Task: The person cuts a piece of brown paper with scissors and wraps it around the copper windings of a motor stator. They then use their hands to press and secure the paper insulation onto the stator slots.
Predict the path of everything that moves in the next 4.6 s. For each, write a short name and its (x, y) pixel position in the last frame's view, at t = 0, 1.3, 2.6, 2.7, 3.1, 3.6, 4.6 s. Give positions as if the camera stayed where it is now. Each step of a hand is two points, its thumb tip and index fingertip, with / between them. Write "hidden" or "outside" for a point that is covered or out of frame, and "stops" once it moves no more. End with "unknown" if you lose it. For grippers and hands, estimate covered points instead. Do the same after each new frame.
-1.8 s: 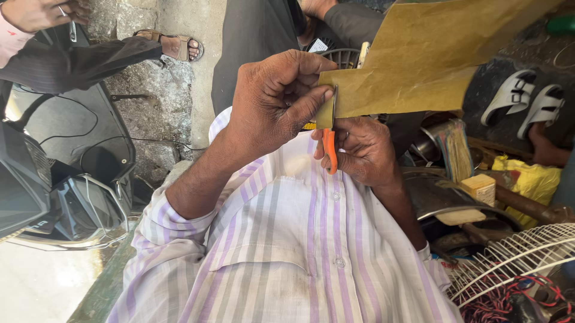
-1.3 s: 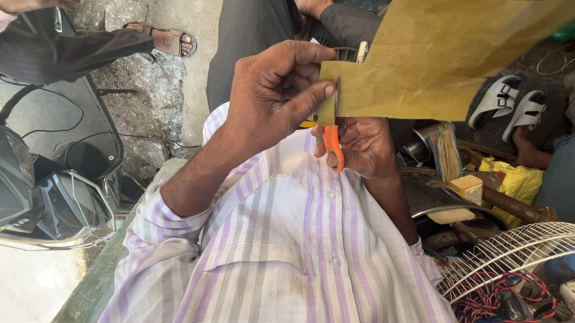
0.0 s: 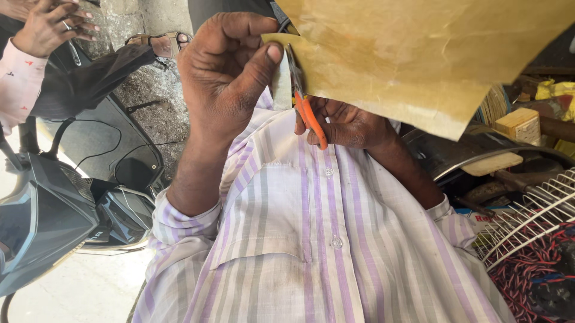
orange-handled scissors: (303, 100) (298, 140) (294, 117) (294, 115) (287, 114) (295, 121) (309, 127)
large brown paper sheet: (418, 54) outside (315, 29) (315, 27) (308, 25) (323, 3) (319, 28)
small brown paper strip: (280, 76) (185, 59) (212, 61) (211, 60) (205, 62) (220, 78) hidden
left hand: (275, 49)/(267, 35) (217, 44)/(222, 30) (253, 56)/(235, 57) (252, 54)/(234, 62) (253, 53)/(228, 64) (264, 74)/(248, 61) (257, 77)/(251, 82)
right hand: (312, 135)/(303, 111) (302, 163)/(283, 113) (306, 151)/(281, 98) (302, 149)/(281, 95) (294, 148)/(279, 95) (300, 145)/(288, 96) (313, 145)/(295, 113)

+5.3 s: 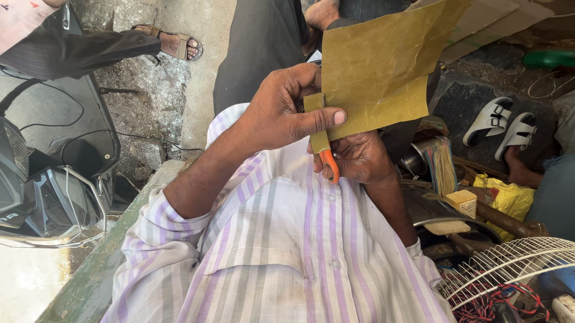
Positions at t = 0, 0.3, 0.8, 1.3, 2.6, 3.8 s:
large brown paper sheet: (382, 70) (379, 70) (380, 84) (303, 52) hidden hidden
small brown paper strip with print: (316, 124) (313, 125) (312, 131) (291, 111) hidden hidden
left hand: (345, 115)/(344, 93) (337, 119)/(346, 110) (330, 132)/(330, 125) (305, 78)/(302, 75) outside (390, 119)/(404, 107)
right hand: (331, 167)/(321, 134) (324, 167)/(314, 148) (321, 176)/(315, 156) (331, 164)/(325, 133) (465, 186)/(462, 171) (402, 117)/(413, 114)

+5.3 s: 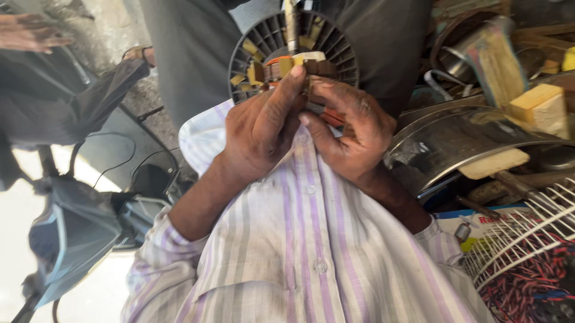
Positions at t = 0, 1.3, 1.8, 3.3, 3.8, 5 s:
small brown paper strip: (306, 85) (309, 68) hidden (268, 89) stops
small brown paper strip with print: hidden hidden hidden (235, 128) (300, 126) (316, 108)
motor stator with shaft: (293, 72) (303, 72) (309, 86) (287, 89) stops
left hand: (302, 104)/(294, 70) (301, 70)/(304, 57) (313, 81)/(333, 75) (218, 118)/(214, 103) (278, 126)/(275, 118) (309, 118)/(301, 94)
right hand: (305, 114)/(327, 83) (300, 93)/(316, 34) (309, 85)/(309, 52) (290, 106)/(304, 62) (328, 126)/(325, 118) (314, 129)/(326, 92)

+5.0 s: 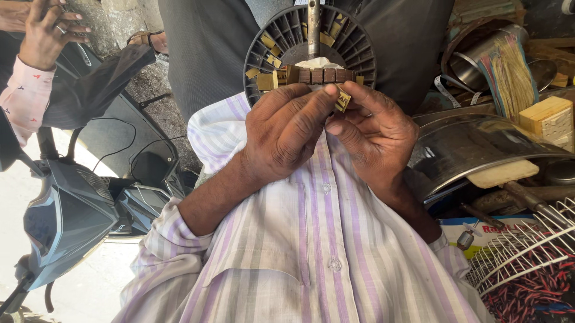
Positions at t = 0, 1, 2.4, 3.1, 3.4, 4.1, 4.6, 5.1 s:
small brown paper strip: (291, 75) (291, 75) (291, 75) (295, 73) (297, 72) (292, 72) (268, 81) hidden
small brown paper strip with print: (341, 100) (343, 69) (349, 63) (334, 68) (339, 67) (339, 66) (292, 72) (299, 67)
motor stator with shaft: (312, 77) (311, 73) (316, 71) (301, 73) (305, 72) (304, 72) (280, 76) (296, 71)
left hand: (334, 110)/(331, 83) (315, 73)/(315, 25) (308, 35)/(315, 4) (303, 95)/(282, 70) (302, 97)/(273, 72) (305, 98)/(278, 57) (298, 92)/(264, 39) (299, 90)/(293, 78)
right hand: (335, 122)/(352, 83) (332, 87)/(363, 20) (341, 89)/(360, 54) (333, 81)/(340, 67) (334, 83)/(342, 68) (328, 87)/(343, 58) (287, 91)/(294, 77) (301, 85)/(309, 69)

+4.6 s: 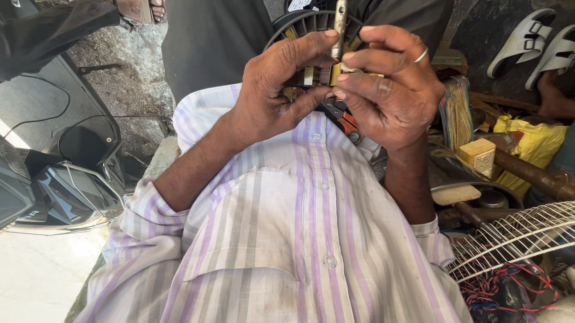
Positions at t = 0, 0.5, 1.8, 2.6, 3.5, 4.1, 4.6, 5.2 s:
orange-handled scissors: (343, 120) (343, 120) (343, 120) (343, 120) (348, 117) (373, 128) (373, 122) (367, 122)
small brown paper strip with print: (337, 74) (342, 70) (379, 78) (381, 74) (389, 81) (387, 80) (385, 80) (382, 78)
motor stator with shaft: (328, 74) (338, 73) (355, 72) (359, 74) (355, 77) (348, 75) (345, 74) (341, 74)
left hand: (337, 94)/(332, 34) (336, 92)/(337, 79) (348, 87)/(352, 67) (368, 109)/(401, 85) (376, 93)/(379, 84) (380, 91)/(381, 85) (372, 102)/(376, 88) (375, 98)/(377, 87)
right hand: (325, 90)/(340, 78) (336, 87)/(351, 74) (369, 90)/(389, 70) (378, 91)/(389, 79) (363, 131)/(362, 114) (367, 158)/(386, 113) (367, 150)/(375, 108) (362, 148)/(374, 110)

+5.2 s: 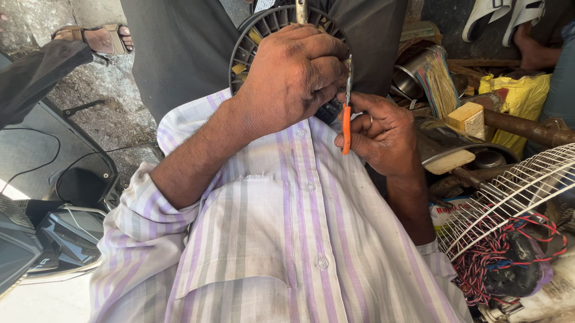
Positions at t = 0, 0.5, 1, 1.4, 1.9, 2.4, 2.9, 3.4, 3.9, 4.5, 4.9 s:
orange-handled scissors: (347, 109) (355, 105) (349, 111) (352, 113) (349, 114) (350, 112) (354, 104) (353, 100) (354, 96) (345, 132) (330, 121)
motor stator with shaft: (307, 66) (308, 68) (307, 66) (307, 66) (308, 67) (310, 66) (309, 63) (309, 61) (309, 63) (327, 61) (327, 65)
left hand: (345, 84)/(344, 72) (349, 90)/(346, 75) (344, 84)/(344, 69) (345, 86)/(346, 73) (344, 86)/(348, 72) (347, 85)/(348, 73) (347, 83)/(346, 73) (345, 79)/(345, 72) (349, 78)/(346, 76) (343, 86)/(355, 64) (350, 88)/(361, 44)
right hand: (345, 136)/(349, 96) (356, 136)/(350, 92) (343, 139)/(346, 97) (347, 143)/(345, 98) (342, 139)/(346, 99) (343, 139)/(345, 97) (349, 133)/(347, 88) (345, 130)/(344, 85) (349, 123)/(349, 81) (346, 142)/(343, 123) (354, 86)/(361, 81)

